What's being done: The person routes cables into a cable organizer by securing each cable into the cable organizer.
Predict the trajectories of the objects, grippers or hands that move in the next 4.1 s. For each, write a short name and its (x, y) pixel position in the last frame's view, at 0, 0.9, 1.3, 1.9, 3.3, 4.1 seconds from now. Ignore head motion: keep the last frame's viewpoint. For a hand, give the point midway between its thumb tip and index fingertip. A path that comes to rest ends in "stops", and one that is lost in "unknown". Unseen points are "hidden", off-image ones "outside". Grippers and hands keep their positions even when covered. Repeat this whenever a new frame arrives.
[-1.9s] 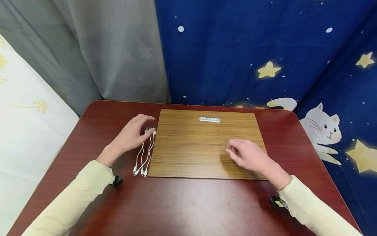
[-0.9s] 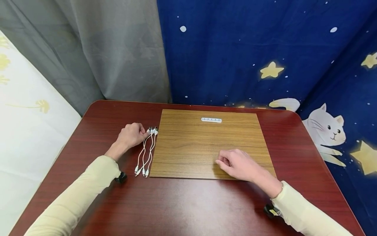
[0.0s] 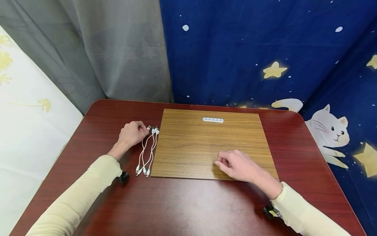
short white USB cable: (143, 150) (139, 141) (137, 136) (134, 131) (143, 131) (147, 131)
left hand: (141, 131) (135, 120) (134, 117) (132, 110) (139, 108) (143, 107)
right hand: (216, 166) (188, 164) (182, 159) (161, 153) (141, 156) (144, 157)

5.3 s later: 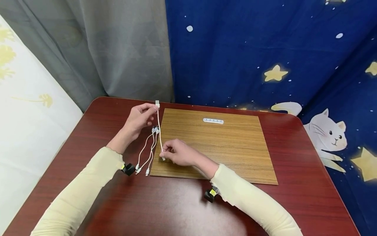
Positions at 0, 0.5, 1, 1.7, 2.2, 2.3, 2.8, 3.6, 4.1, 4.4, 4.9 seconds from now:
short white USB cable: (160, 131) (166, 130) (173, 130) (178, 132) (183, 133) (184, 132) (188, 132) (195, 130) (197, 129) (199, 127) (201, 129)
left hand: (155, 108) (160, 106) (166, 108) (173, 109) (177, 111) (178, 111) (183, 110) (191, 107) (192, 107) (195, 106) (196, 107)
right hand: (158, 157) (164, 156) (171, 156) (178, 158) (182, 159) (182, 159) (187, 158) (191, 156) (193, 154) (195, 152) (198, 153)

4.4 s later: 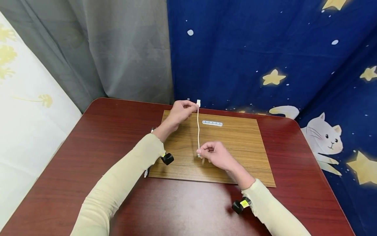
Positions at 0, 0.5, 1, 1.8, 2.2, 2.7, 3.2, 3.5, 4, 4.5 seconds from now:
short white USB cable: (199, 129) (200, 131) (201, 131) (202, 131) (202, 131) (205, 130) (207, 130) (207, 130) stops
left hand: (194, 108) (195, 109) (197, 109) (198, 110) (198, 110) (201, 111) (203, 111) (203, 111) (202, 114) (202, 116)
right hand: (195, 154) (197, 154) (197, 154) (199, 154) (199, 153) (202, 153) (204, 153) stops

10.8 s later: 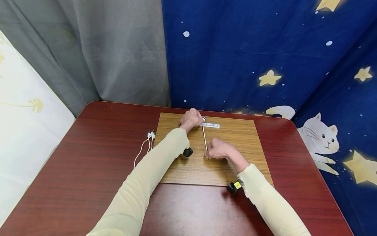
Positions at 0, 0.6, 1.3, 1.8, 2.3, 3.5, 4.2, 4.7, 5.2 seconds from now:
left hand: (197, 121) (197, 121) (198, 122) (195, 121) (192, 121) (173, 123) (153, 126) (145, 133) (144, 136)
right hand: (206, 157) (204, 156) (201, 158) (202, 154) (200, 148) (190, 152) (189, 152) (194, 150) (195, 150)

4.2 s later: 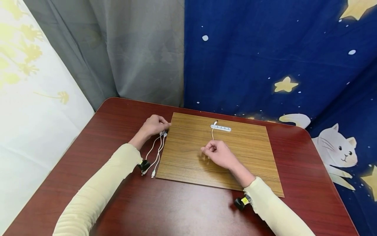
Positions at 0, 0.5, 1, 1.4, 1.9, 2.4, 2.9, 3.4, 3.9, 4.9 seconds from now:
short white USB cable: (159, 155) (159, 155) (158, 154) (155, 152) (156, 148) (158, 140) (164, 129) (168, 123) (170, 121) (177, 125)
left hand: (166, 125) (158, 131) (157, 134) (156, 134) (156, 127) (157, 120) (163, 112) (166, 106) (167, 104) (174, 101)
right hand: (200, 152) (205, 151) (206, 151) (206, 152) (204, 151) (198, 150) (187, 150) (182, 145) (171, 140) (172, 151)

